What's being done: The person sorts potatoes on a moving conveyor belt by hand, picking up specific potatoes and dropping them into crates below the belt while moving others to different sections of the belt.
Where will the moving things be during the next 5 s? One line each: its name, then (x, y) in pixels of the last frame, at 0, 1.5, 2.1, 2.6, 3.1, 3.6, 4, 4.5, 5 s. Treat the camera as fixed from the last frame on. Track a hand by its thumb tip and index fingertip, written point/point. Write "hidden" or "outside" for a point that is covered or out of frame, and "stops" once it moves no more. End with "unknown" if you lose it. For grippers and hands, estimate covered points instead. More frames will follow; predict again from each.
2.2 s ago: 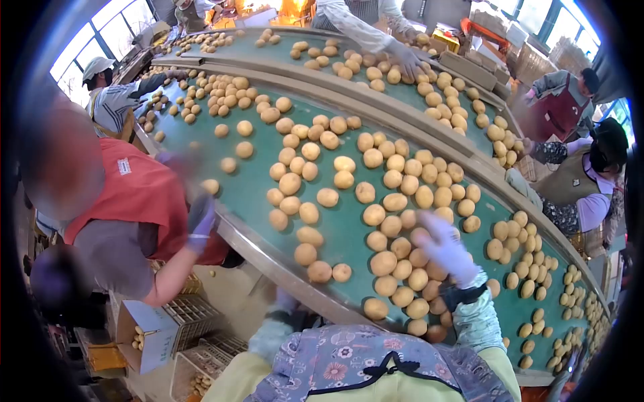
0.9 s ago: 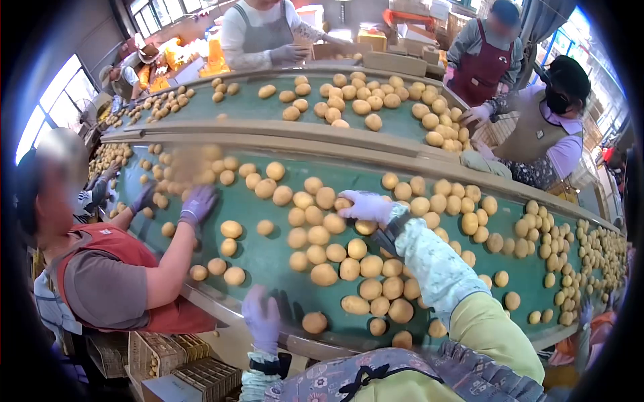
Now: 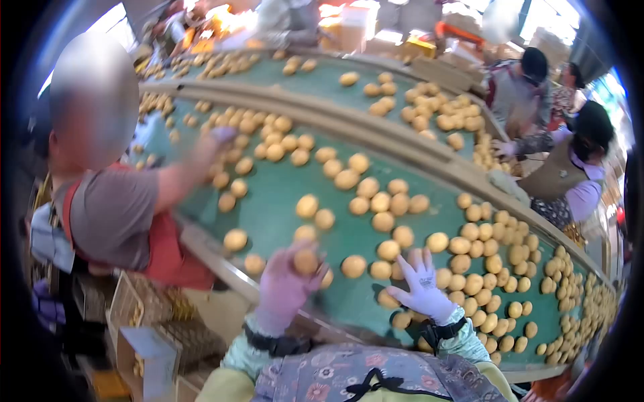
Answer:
left hand: (283, 251)/(306, 236) outside (132, 248)/(125, 232) (163, 223)/(162, 199) (152, 213)/(150, 191) (133, 190)/(127, 172) (126, 188)/(122, 170) (122, 177)/(118, 164) (126, 179)/(129, 164)
right hand: (390, 289)/(401, 257) (198, 287)/(175, 266) (180, 271)/(171, 256) (250, 226)/(260, 198) (184, 181)/(196, 160) (159, 226)/(167, 195) (183, 164)/(194, 143) (154, 154)/(161, 138) (179, 167)/(184, 155)

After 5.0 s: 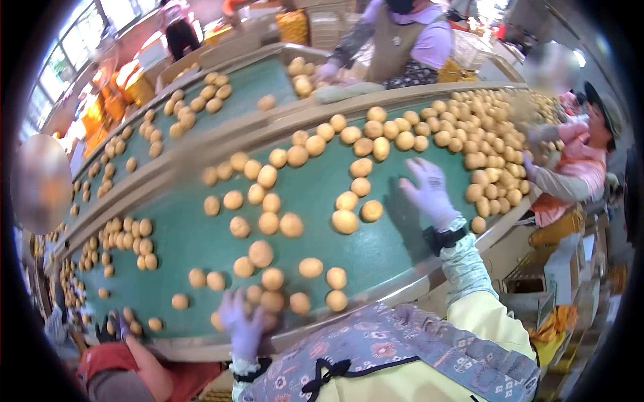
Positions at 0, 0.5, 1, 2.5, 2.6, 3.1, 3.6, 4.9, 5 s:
left hand: (262, 310)/(240, 291) (279, 317)/(270, 287) (238, 343)/(223, 315) (311, 339)/(311, 325) (309, 344)/(307, 331) (183, 349)/(183, 344) (97, 323)/(93, 310) (96, 364)/(85, 354) (94, 362)/(84, 353)
right hand: (404, 179)/(410, 160) (461, 210)/(477, 198) (455, 236)/(460, 225) (465, 120)/(448, 115) (443, 121)/(424, 119) (159, 221)/(169, 209) (75, 294)/(75, 282) (104, 279)/(101, 261) (100, 289)/(100, 272)

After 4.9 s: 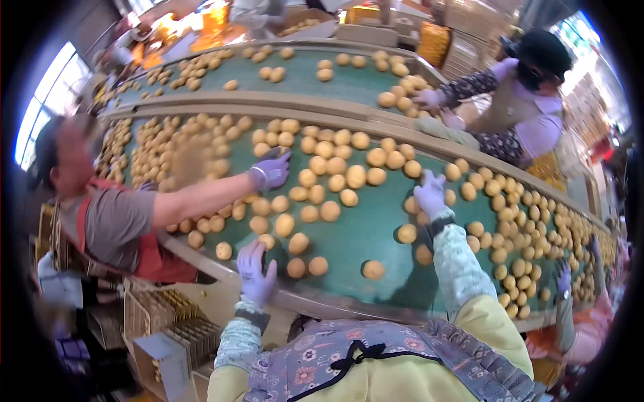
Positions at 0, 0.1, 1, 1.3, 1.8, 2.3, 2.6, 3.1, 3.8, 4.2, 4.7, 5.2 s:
small tan potato: hidden (401, 181) (204, 282) hidden hidden hidden hidden hidden hidden hidden hidden hidden
round tan potato: hidden hidden hidden hidden hidden (177, 162) (194, 155) (119, 186) (60, 256) hidden hidden hidden
left hand: (274, 260)/(263, 242) (264, 257)/(254, 239) (198, 277)/(205, 272) (186, 248)/(195, 243) (205, 240)/(209, 211) (177, 169)/(174, 155) (194, 156)/(193, 147) (115, 187)/(124, 177) (77, 244)/(70, 248) (127, 206)/(125, 190) (137, 203)/(138, 197) (107, 171)/(104, 162)
right hand: (418, 184)/(424, 169) (394, 186)/(400, 172) (229, 279)/(221, 257) (291, 216)/(298, 197) (215, 200)/(228, 182) (201, 204)/(203, 180) (199, 202)/(201, 181) (152, 192)/(149, 172) (134, 228)/(123, 216) (135, 184)/(136, 176) (162, 171)/(170, 165) (155, 128)/(162, 118)

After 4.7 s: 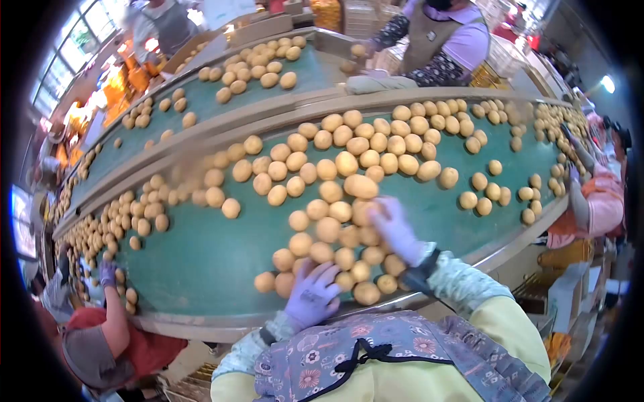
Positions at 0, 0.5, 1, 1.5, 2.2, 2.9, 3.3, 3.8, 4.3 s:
left hand: (336, 298)/(338, 286) (171, 293)/(154, 278) (200, 306)/(178, 283) (169, 303)/(154, 292) (131, 306)/(138, 300) (116, 322)/(118, 313) (109, 304)/(103, 303) (125, 305)/(119, 288) (103, 302)/(97, 290)
right hand: (368, 213)/(373, 197) (285, 152)/(290, 132) (292, 212)/(286, 189) (163, 191)/(164, 180) (138, 305)/(127, 290) (191, 228)/(200, 208) (119, 266)/(117, 244) (118, 265)/(111, 251) (133, 233)/(135, 217)

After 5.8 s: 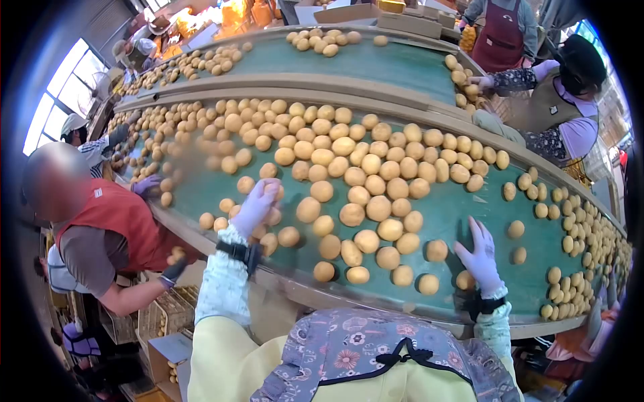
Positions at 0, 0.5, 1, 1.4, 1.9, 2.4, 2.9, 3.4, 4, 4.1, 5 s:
round tan potato: (272, 190) (266, 229) hidden hidden hidden hidden hidden hidden hidden hidden hidden
left hand: (276, 182)/(280, 181) (269, 223)/(272, 213) (219, 246)/(226, 240) (199, 204)/(194, 191) (247, 235)/(252, 220) (170, 174)/(164, 163) (192, 214)/(198, 193) (176, 210)/(178, 192) (168, 202)/(174, 181) (167, 202)/(174, 181) (157, 189)/(158, 185)
right hand: (456, 247)/(473, 216) (330, 262)/(323, 219) (269, 243)/(265, 207) (437, 197)/(448, 193) (318, 183)/(335, 167) (201, 152)/(207, 143) (208, 175)/(207, 157) (183, 175)/(200, 152) (177, 169)/(176, 157) (183, 162)/(187, 150) (173, 142)/(180, 125)

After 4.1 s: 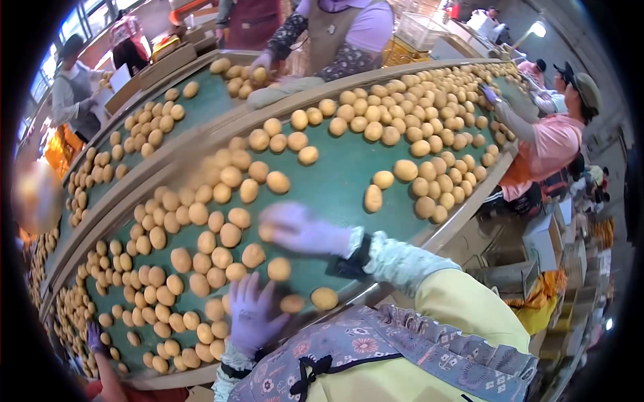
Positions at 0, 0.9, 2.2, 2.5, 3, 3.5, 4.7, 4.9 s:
large oval potato: hidden hidden (135, 279) (135, 279) (104, 266) (55, 266) hidden hidden
left hand: (288, 314)/(271, 279) (222, 332)/(219, 327) (180, 372)/(175, 362) (151, 370)/(144, 362) (92, 357)/(86, 350) (129, 384)/(117, 370) (101, 383)/(91, 376) (99, 382)/(89, 375)
right hand: (275, 234)/(265, 216) (181, 254)/(174, 223) (137, 266)/(130, 238) (112, 321)/(101, 298) (100, 271)/(99, 264) (63, 284)/(63, 275) (83, 339)/(78, 331) (68, 338)/(65, 325)

